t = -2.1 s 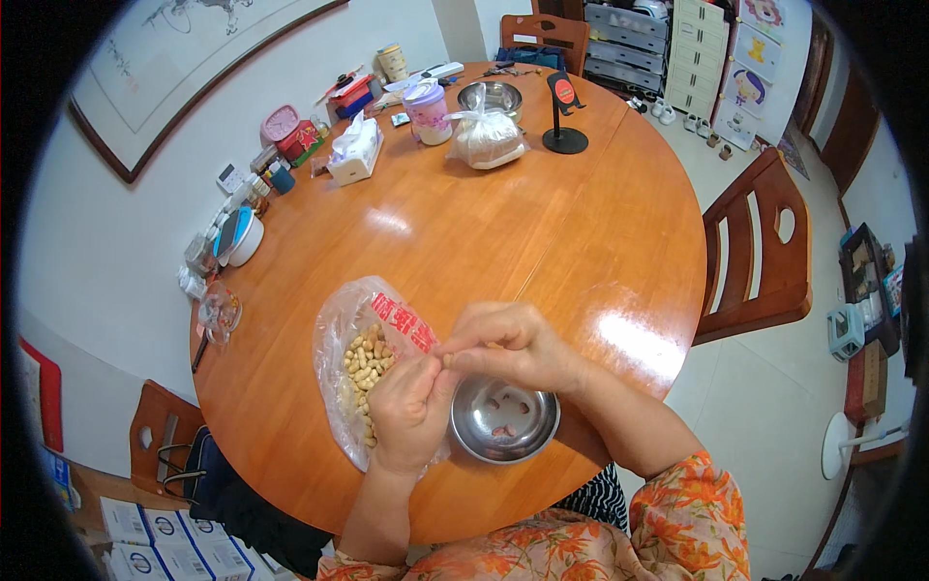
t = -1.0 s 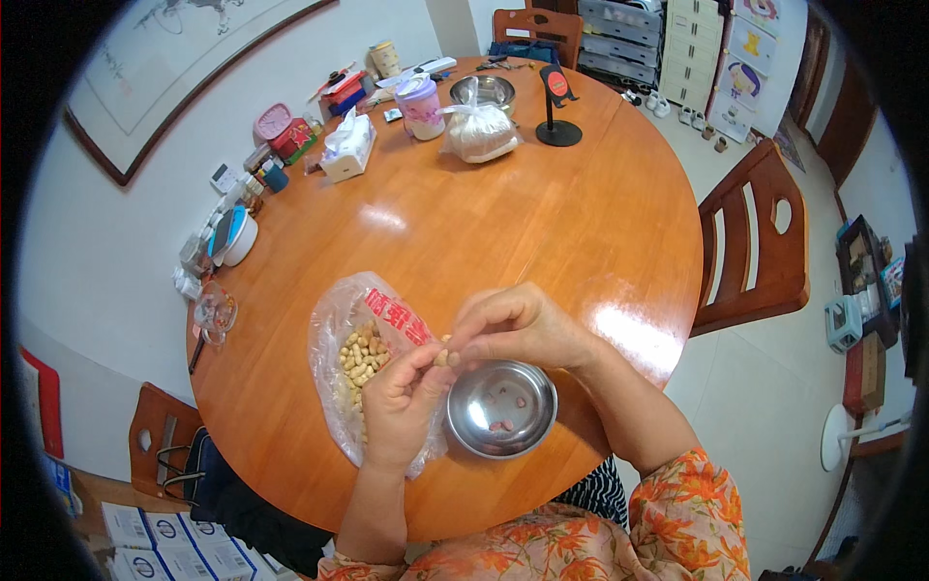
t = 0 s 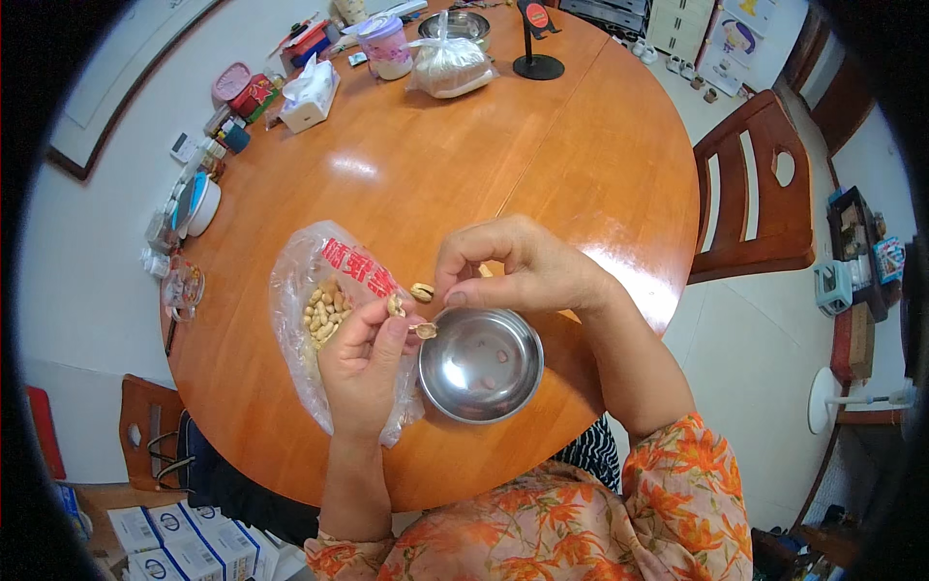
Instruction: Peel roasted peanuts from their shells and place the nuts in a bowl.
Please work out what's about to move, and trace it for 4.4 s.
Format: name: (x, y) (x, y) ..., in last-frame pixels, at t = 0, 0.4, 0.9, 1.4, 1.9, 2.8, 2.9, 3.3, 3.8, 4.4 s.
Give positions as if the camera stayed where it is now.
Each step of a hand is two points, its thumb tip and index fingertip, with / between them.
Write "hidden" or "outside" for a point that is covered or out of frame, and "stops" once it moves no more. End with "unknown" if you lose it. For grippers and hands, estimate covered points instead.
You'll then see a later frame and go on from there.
left hand: (401, 321)/(408, 303) (403, 319)/(408, 293) (398, 305)/(401, 285) (404, 313)/(413, 293) (413, 316)/(403, 283) (403, 311)/(402, 290) (404, 310)/(402, 293) stops
right hand: (454, 305)/(452, 302) (429, 336)/(413, 295) (451, 275)/(438, 261) (426, 328)/(424, 297) (428, 315)/(430, 289) (428, 318)/(424, 303) (428, 319)/(424, 303) (426, 321)/(421, 307) (421, 325)/(419, 309) (424, 313)/(417, 299)

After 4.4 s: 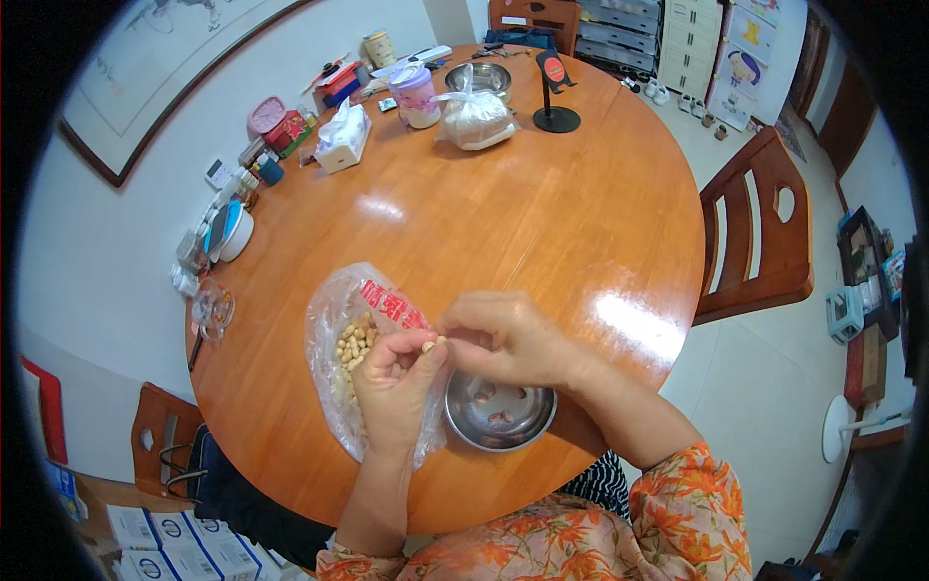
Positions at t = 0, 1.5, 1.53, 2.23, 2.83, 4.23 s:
peanut in its shell: (433, 344) (391, 351) (392, 351) (438, 359) (415, 335) (437, 327)
left hand: (441, 349)/(431, 334) (387, 352)/(386, 336) (385, 352)/(384, 337) (435, 356)/(432, 352) (414, 333)/(415, 329) (439, 331)/(447, 342)
right hand: (454, 348)/(449, 336) (439, 369)/(436, 353) (437, 370)/(435, 354) (462, 357)/(461, 355) (476, 301)/(475, 297) (453, 347)/(451, 324)

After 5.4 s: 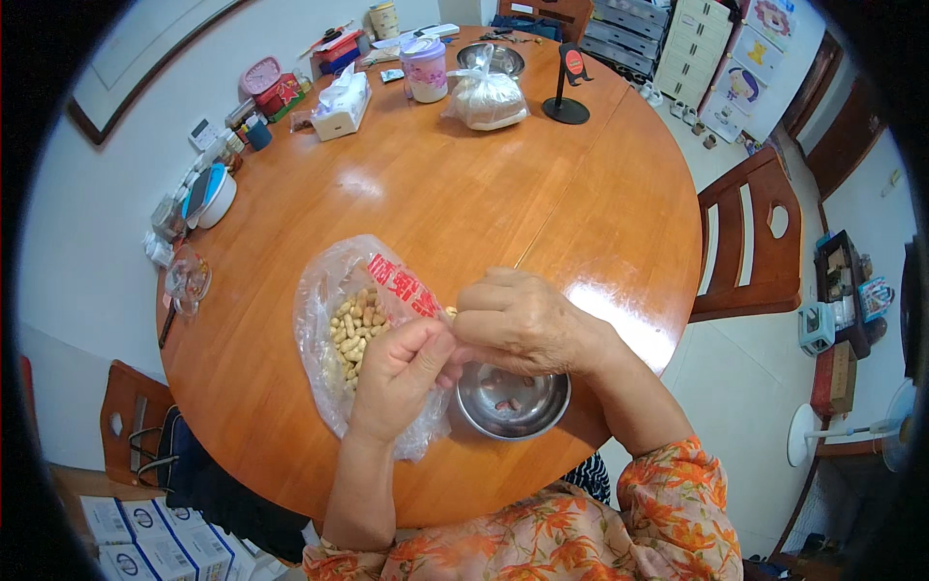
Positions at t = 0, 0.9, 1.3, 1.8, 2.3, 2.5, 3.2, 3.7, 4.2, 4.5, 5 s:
peanut in its shell: hidden hidden (440, 309) (461, 316) (456, 318) (455, 319) (456, 319) (456, 317) (447, 313) (458, 315) (463, 318)
left hand: (445, 331)/(459, 353) (448, 327)/(463, 335) (432, 312)/(449, 298) (458, 322)/(466, 303) (452, 322)/(453, 311) (452, 325)/(455, 317) (445, 322)/(451, 317) (439, 325)/(443, 317) (440, 323)/(438, 304) (447, 323)/(448, 308) (447, 325)/(451, 315)
right hand: (463, 357)/(476, 338) (464, 331)/(471, 322) (491, 284)/(492, 276) (470, 326)/(473, 313) (469, 332)/(466, 316) (469, 335)/(466, 320) (474, 333)/(466, 323) (477, 329)/(472, 317) (477, 300)/(478, 282) (469, 330)/(471, 312) (478, 328)/(477, 317)

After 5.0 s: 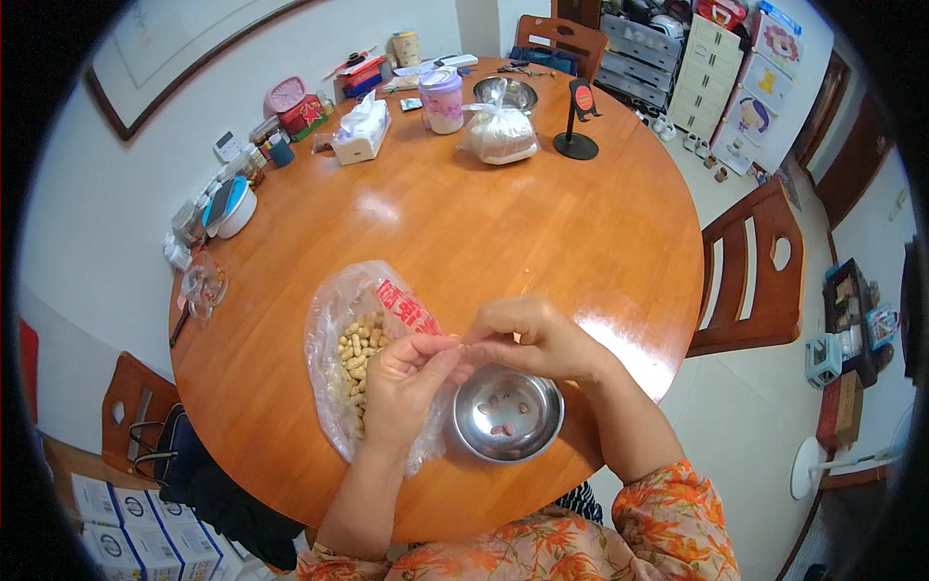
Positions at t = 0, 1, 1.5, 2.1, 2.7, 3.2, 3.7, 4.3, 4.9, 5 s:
peanut in its shell: (463, 344) (481, 373) hidden hidden hidden hidden hidden hidden hidden hidden
peanut in its shell: hidden hidden hidden (390, 344) (448, 352) (445, 342) (453, 347) (457, 346) (474, 367) (472, 367)
left hand: (448, 350)/(453, 341) (469, 391)/(472, 378) (369, 380)/(366, 373) (382, 347)/(385, 340) (431, 341)/(439, 340) (443, 356)/(440, 338) (458, 360)/(451, 346) (449, 358)/(456, 347) (461, 378)/(471, 364) (463, 379)/(471, 364)
right hand: (477, 355)/(476, 344) (493, 374)/(489, 368) (499, 309)/(491, 303) (489, 317)/(481, 306) (465, 353)/(455, 337) (464, 350)/(456, 333) (462, 356)/(462, 347) (474, 349)/(465, 346) (493, 370)/(485, 361) (494, 371)/(485, 362)

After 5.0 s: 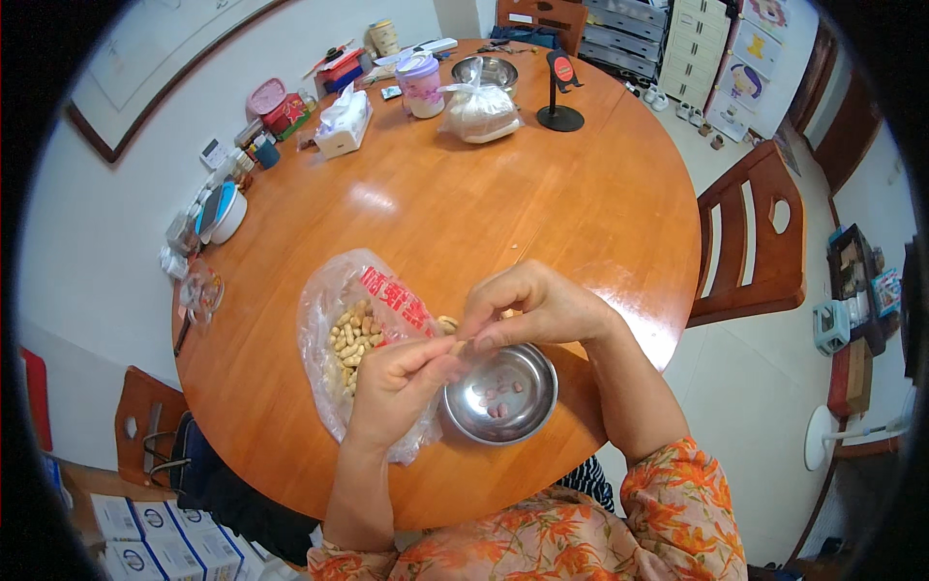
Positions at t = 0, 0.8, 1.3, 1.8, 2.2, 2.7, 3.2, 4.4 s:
peanut in its shell: (460, 347) (481, 298) hidden hidden hidden hidden hidden hidden
long peanut in its shell: hidden hidden hidden (417, 331) (431, 329) (429, 327) (434, 328) (441, 332)
left hand: (452, 360)/(461, 344) (355, 351)/(354, 345) (381, 376)/(374, 370) (406, 331)/(408, 310) (419, 336)/(418, 319) (425, 340)/(416, 310) (427, 337)/(431, 331) (439, 345)/(450, 336)
right hand: (481, 350)/(472, 341) (485, 299)/(487, 291) (480, 293)/(479, 285) (458, 343)/(438, 319) (452, 333)/(438, 319) (449, 334)/(442, 319) (446, 336)/(438, 315) (459, 330)/(447, 321)

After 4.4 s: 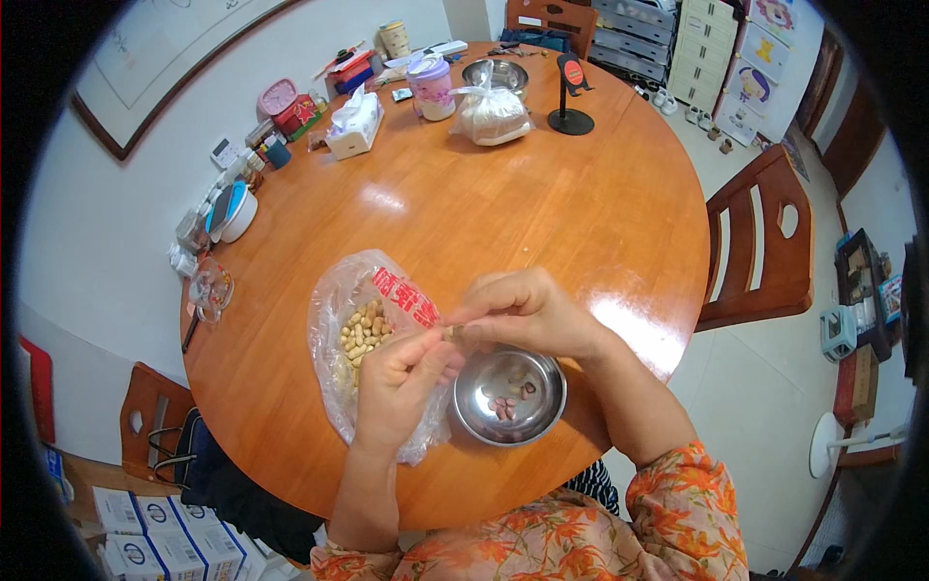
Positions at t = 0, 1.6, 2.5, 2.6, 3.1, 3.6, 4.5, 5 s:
left hand: (449, 346)/(460, 337) (386, 361)/(382, 344) (388, 348)/(382, 339) (389, 345)/(382, 338) (386, 343)/(380, 341) (383, 343)/(379, 342) (380, 344)/(375, 342) (376, 340)/(381, 331)
right hand: (469, 331)/(457, 322) (481, 295)/(474, 283) (512, 407)/(517, 403) (511, 407)/(519, 404) (515, 395)/(514, 388) (519, 390)/(510, 385) (522, 366)/(512, 391) (521, 409)/(510, 397)

